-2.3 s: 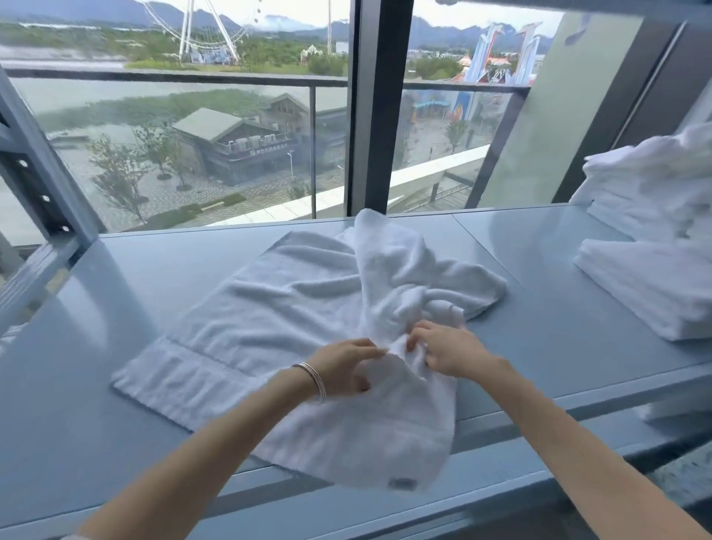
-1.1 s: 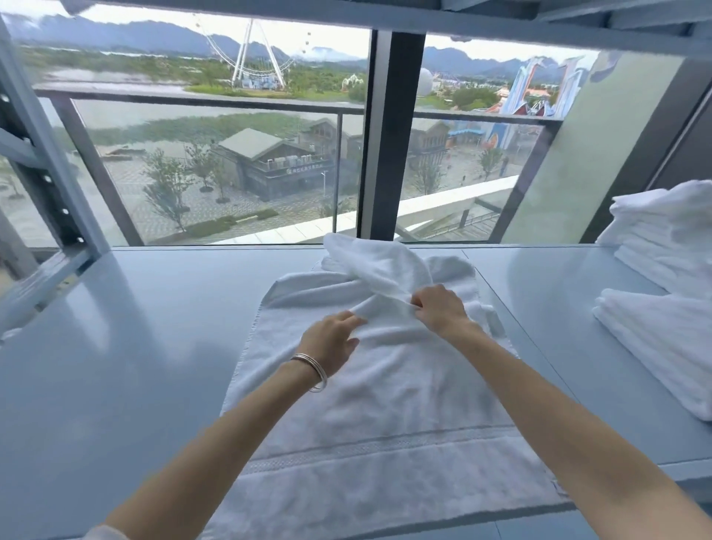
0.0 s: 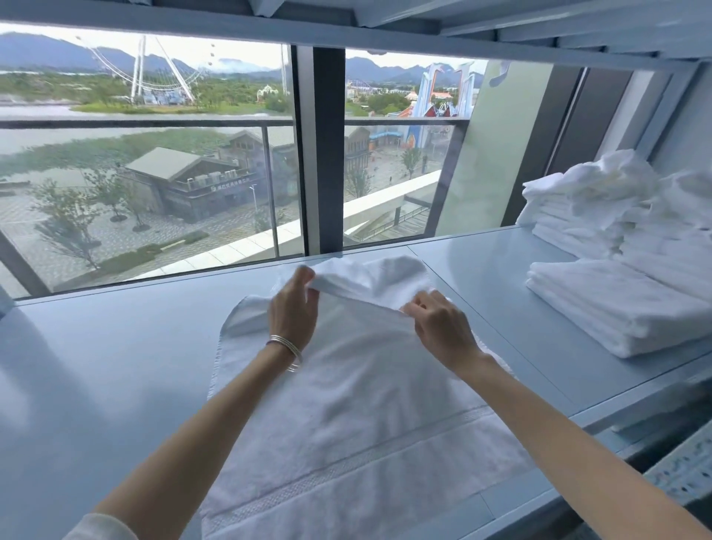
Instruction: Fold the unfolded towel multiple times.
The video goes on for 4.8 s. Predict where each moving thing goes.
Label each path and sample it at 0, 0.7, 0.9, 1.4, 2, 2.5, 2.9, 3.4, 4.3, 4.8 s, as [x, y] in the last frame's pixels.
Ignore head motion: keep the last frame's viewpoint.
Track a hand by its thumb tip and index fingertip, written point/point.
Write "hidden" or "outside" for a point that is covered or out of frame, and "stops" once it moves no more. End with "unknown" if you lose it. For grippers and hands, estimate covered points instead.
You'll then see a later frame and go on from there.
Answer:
white towel: [350, 390] [386, 401] [390, 416] [374, 413] [382, 388] [370, 388] [370, 392] [379, 423] hidden hidden
left hand: [312, 285]/[314, 279] [254, 401]/[271, 384] [288, 501]/[318, 485] [294, 517]/[303, 500] [274, 415]/[286, 411] [236, 537]/[233, 533] outside outside unknown
right hand: [427, 327]/[407, 317] [509, 360]/[505, 360] [528, 433]/[523, 437] [505, 427]/[487, 420] [514, 378]/[514, 379] [541, 404]/[536, 406] [541, 422]/[532, 421] [571, 485]/[569, 472] outside outside

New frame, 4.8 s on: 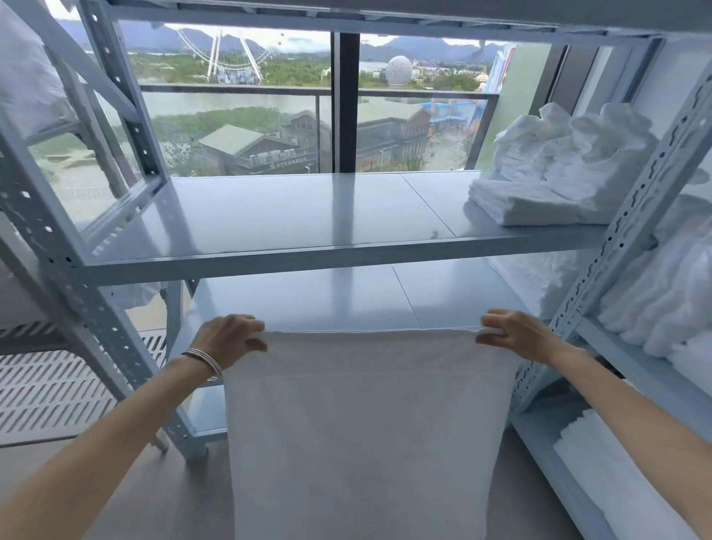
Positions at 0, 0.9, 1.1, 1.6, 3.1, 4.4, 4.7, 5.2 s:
white towel: [367, 440] [341, 324] [338, 286] [331, 234] [322, 218] [332, 216] [333, 220] [334, 228]
left hand: [270, 340]/[254, 332] [247, 250]/[233, 245] [242, 226]/[232, 219] [254, 202]/[246, 198] [248, 136]/[241, 136] [242, 222]/[242, 224] [247, 257]/[254, 248] [318, 225]/[321, 215]
right hand: [475, 341]/[501, 337] [431, 238]/[446, 233] [420, 206]/[425, 204] [395, 188]/[398, 191] [376, 140]/[376, 141] [418, 218]/[414, 213] [427, 235]/[419, 235] [345, 226]/[351, 218]

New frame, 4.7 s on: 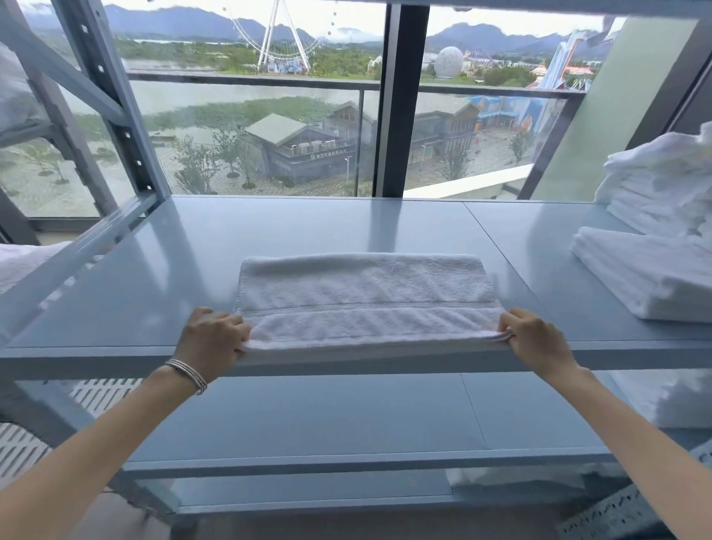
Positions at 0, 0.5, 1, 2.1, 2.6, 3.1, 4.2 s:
white towel: [369, 304] [370, 305] [359, 304] [374, 284] [370, 283] [375, 292] [387, 273]
left hand: [227, 361]/[239, 348] [345, 300]/[351, 281] [345, 287]/[340, 270] [337, 315]/[344, 293] [344, 366]/[362, 320] [323, 379]/[340, 366] [345, 200]/[340, 193]
right hand: [521, 337]/[507, 335] [386, 307]/[396, 288] [348, 262]/[345, 249] [371, 286]/[358, 278] [398, 354]/[379, 332] [404, 380]/[391, 363] [424, 211]/[431, 207]

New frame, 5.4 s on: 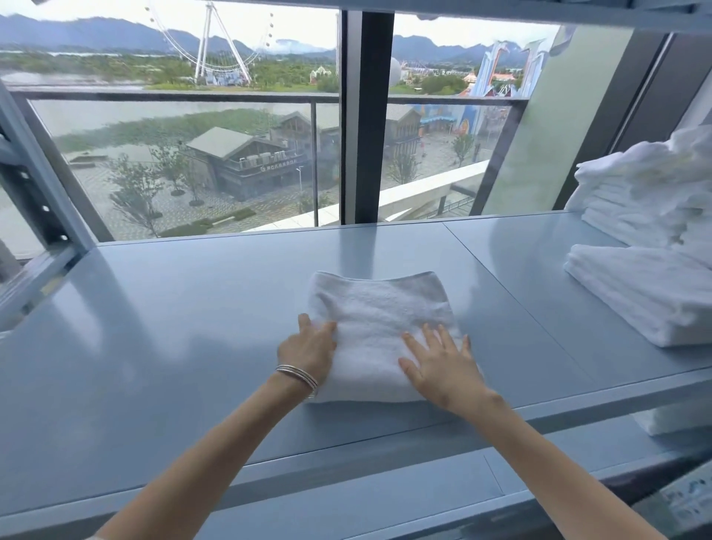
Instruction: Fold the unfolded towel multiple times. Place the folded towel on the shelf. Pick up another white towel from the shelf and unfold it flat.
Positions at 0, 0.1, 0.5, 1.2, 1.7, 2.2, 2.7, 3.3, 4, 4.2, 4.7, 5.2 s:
white towel: [384, 336] [380, 334] [383, 342] [416, 308] [446, 285] [412, 272] stops
white towel: hidden hidden hidden outside outside outside outside outside outside outside outside [674, 156]
left hand: [328, 335]/[329, 322] [338, 324]/[329, 309] [369, 321]/[352, 290] [429, 312]/[413, 285] [468, 283]/[450, 261] [556, 275]/[542, 255] outside outside outside outside outside [652, 161]/[662, 138]
right hand: [401, 353]/[405, 329] [394, 339]/[399, 317] [395, 309]/[402, 286] [436, 306]/[438, 297] [478, 295]/[475, 281] [576, 290]/[580, 259] outside outside outside outside outside [711, 153]/[706, 133]

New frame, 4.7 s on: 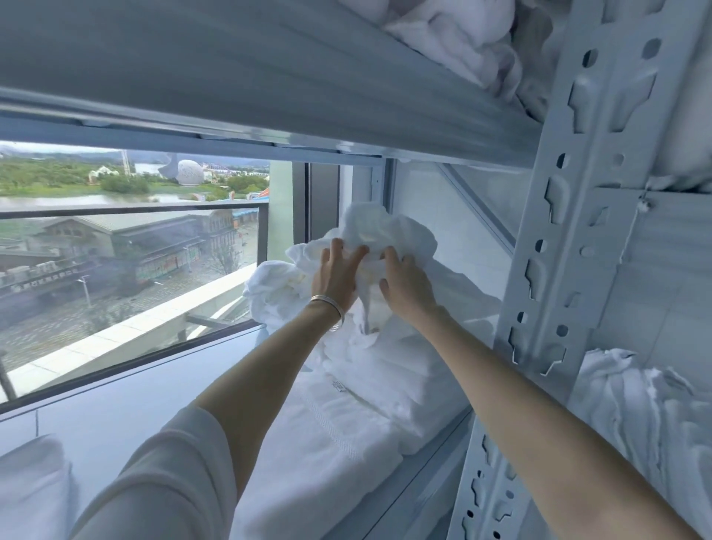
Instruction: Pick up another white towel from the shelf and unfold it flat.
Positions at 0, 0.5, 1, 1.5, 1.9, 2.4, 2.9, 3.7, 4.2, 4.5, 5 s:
white towel: [389, 265] [217, 302] outside outside outside outside hidden outside hidden hidden hidden
left hand: [352, 275]/[363, 254] [147, 330]/[153, 297] unknown
right hand: [384, 275]/[385, 256] [195, 317]/[187, 289] unknown

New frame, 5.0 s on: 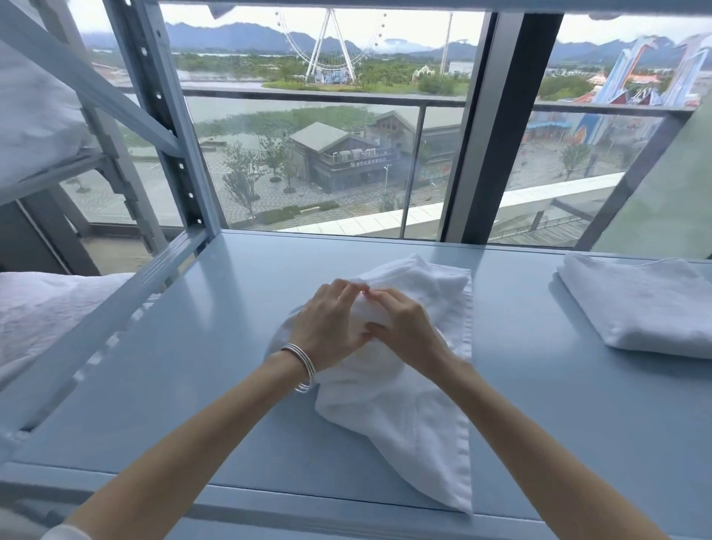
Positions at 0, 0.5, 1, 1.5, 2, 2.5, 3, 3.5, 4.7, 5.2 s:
white towel: [395, 362] [355, 351] [369, 356] [393, 356] [424, 360] [443, 365] [518, 377] [415, 363] [369, 360] [379, 356]
left hand: [371, 329]/[365, 291] [273, 285]/[265, 274] [332, 376]/[347, 342] [360, 390]/[379, 364] [374, 406]/[379, 375] [413, 368]/[417, 324] [351, 300]/[361, 295] [158, 358]/[161, 353] [204, 249]/[197, 254] [238, 335]/[242, 333]
right hand: [369, 326]/[367, 292] [359, 386]/[350, 330] [408, 418]/[393, 371] [438, 390]/[430, 364] [515, 413]/[519, 383] [504, 380]/[495, 353] [395, 345]/[404, 283] [263, 353]/[240, 315] [285, 231]/[275, 223] [276, 330]/[273, 327]

